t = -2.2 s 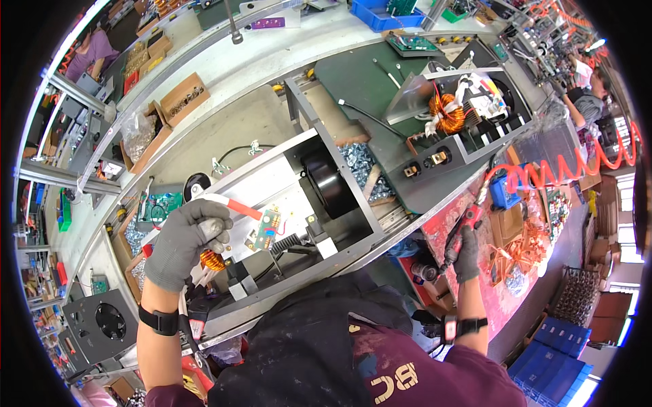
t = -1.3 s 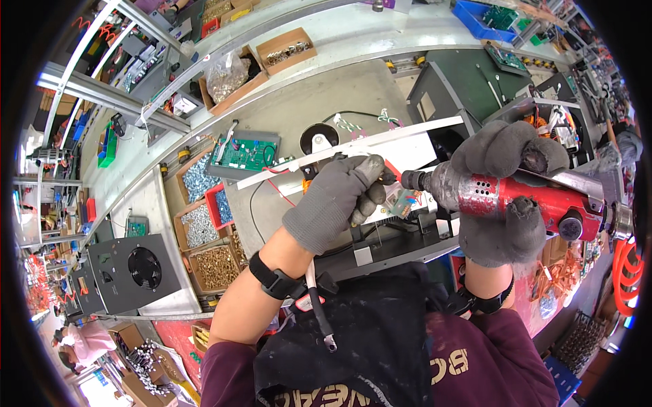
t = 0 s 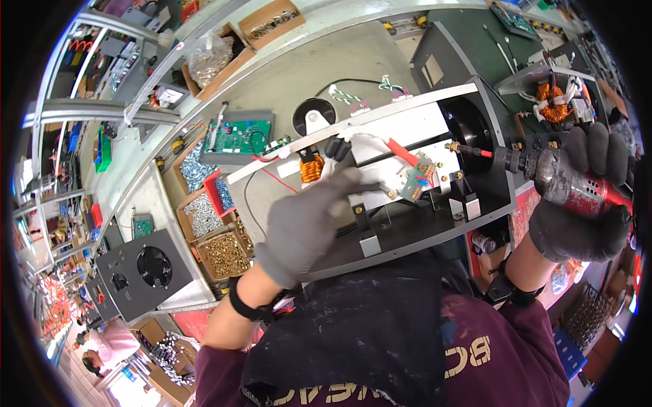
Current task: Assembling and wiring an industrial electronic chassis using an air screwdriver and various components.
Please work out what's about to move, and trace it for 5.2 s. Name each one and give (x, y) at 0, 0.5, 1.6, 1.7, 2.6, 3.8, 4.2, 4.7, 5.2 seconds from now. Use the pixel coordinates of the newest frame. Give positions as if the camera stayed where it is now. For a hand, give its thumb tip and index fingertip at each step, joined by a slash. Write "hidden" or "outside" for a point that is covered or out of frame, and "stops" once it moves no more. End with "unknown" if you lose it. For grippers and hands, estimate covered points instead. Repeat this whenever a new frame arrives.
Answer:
red air screwdriver: (573, 186) (526, 197) (491, 214) (474, 203) (462, 201) (484, 192) (483, 195) (465, 191) (454, 178)
white cable with black sleeve and lug: (362, 187) (381, 177) (386, 173) (386, 171) (385, 172) stops
brass bolt: (452, 147) (429, 189) hidden hidden hidden hidden hidden hidden hidden
left hand: (337, 203)/(340, 161) (345, 189)/(359, 169) (355, 175)/(366, 160) (360, 171)/(369, 158) (358, 164)/(365, 157) (380, 125)/(380, 109) (395, 120)/(382, 102) (404, 119)/(413, 89) (401, 114)/(410, 84)
right hand: (617, 225)/(607, 179) (558, 228)/(564, 180) (479, 223)/(500, 163) (452, 222)/(481, 151) (456, 210)/(460, 153) (441, 182)/(470, 133) (426, 205)/(458, 149) (418, 184)/(431, 157) (408, 186)/(413, 170)

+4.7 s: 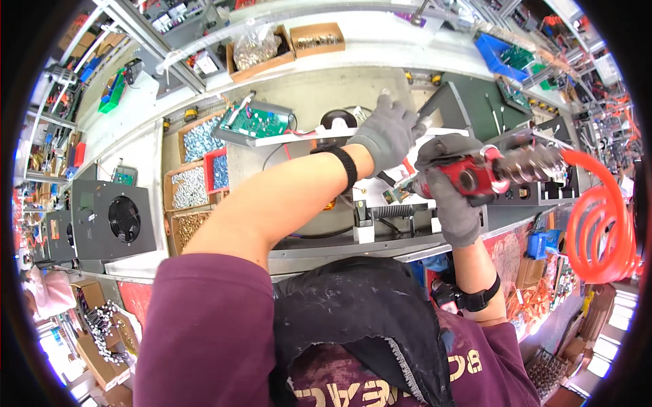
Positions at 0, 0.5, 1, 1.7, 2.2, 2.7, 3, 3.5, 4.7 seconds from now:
red air screwdriver: (458, 177) (452, 165) (465, 167) (465, 175) (459, 181) (462, 175) (481, 166) (479, 174) (486, 170)
left hand: (410, 142)/(422, 122) (408, 138)/(420, 118) (380, 133)/(381, 125) (384, 158)/(405, 154) (393, 157)/(410, 149) (390, 156)/(410, 148) (385, 165)/(407, 150) (381, 165)/(401, 151) (209, 107)/(213, 88)
right hand: (425, 169)/(438, 150) (420, 167)/(426, 154) (436, 159)/(444, 142) (423, 165)/(435, 148) (436, 180)/(450, 164) (436, 180)/(449, 153) (485, 169)/(490, 134) (459, 168)/(471, 148) (472, 168)/(472, 138)

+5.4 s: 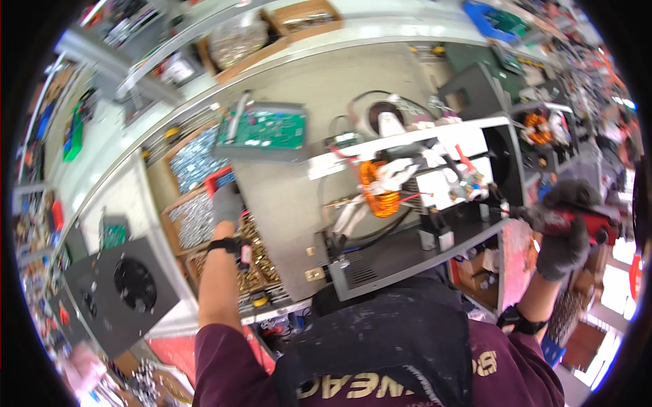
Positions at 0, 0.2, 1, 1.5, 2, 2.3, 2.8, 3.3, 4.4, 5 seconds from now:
red air screwdriver: (570, 221) (572, 230) (533, 308) outside outside outside outside outside outside (519, 362)
small blue screw: hidden hidden hidden hidden (278, 348) (282, 348) (289, 349) (295, 350) hidden hidden
left hand: (244, 190)/(241, 186) (244, 189)/(239, 180) (213, 200)/(224, 189) (287, 307)/(294, 286) (262, 346)/(269, 339) (276, 337)/(278, 322) (270, 345)/(294, 325) (269, 352)/(284, 326) (245, 345)/(247, 329) (207, 358)/(205, 358)
right hand: (577, 227)/(580, 185) (580, 235)/(582, 200) (546, 328)/(562, 273) outside outside outside outside outside outside (518, 383)/(539, 338)

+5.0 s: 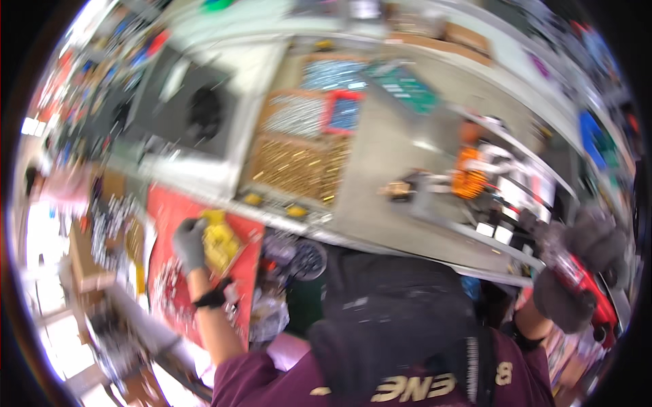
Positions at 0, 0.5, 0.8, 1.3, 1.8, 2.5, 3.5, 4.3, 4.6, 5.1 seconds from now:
red air screwdriver: (579, 283) (619, 270) (614, 237) (603, 210) (600, 199) (617, 230) (618, 222) (621, 218) (611, 223) (595, 223)
small blue screw: hidden (588, 227) (576, 207) (564, 193) hidden hidden hidden hidden (557, 189) (557, 189)
small blue screw: hidden hidden hidden hidden hidden hidden (563, 191) (578, 197) (584, 199) (568, 198)
left hand: (209, 218)/(204, 219) (550, 200)/(544, 193) (536, 213)/(536, 187) (533, 215)/(535, 192) (531, 207)/(530, 191) (566, 183)/(560, 189) (567, 179)/(560, 191) (570, 175)/(562, 202) (557, 166)/(546, 200) (528, 132)/(514, 133)
right hand: (581, 302)/(593, 264) (620, 284)/(624, 270) (614, 236)/(618, 224) (595, 205)/(599, 193) (588, 190)/(593, 178) (625, 232)/(623, 217) (623, 226)/(622, 211) (623, 225)/(627, 210) (615, 225)/(613, 207) (592, 220)/(597, 209)

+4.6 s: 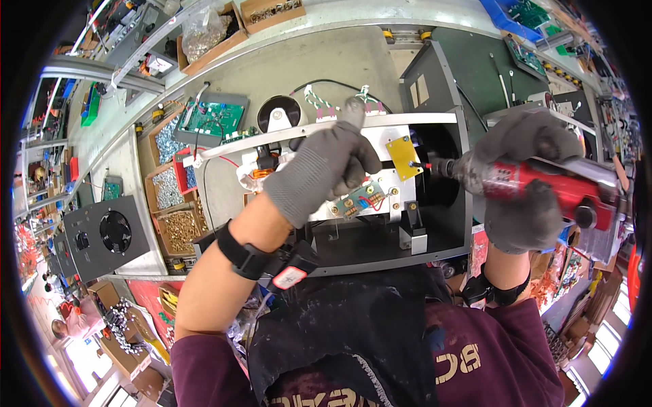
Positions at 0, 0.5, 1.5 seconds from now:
red air screwdriver: (530, 183) (476, 196) (462, 182)
small blue screw: (412, 165) (380, 173) (372, 166)
left hand: (364, 113)/(372, 174) (280, 107)/(281, 113) (244, 131)/(242, 119)
right hand: (540, 191)/(533, 134) (459, 195)/(480, 155) (437, 165)/(461, 137)

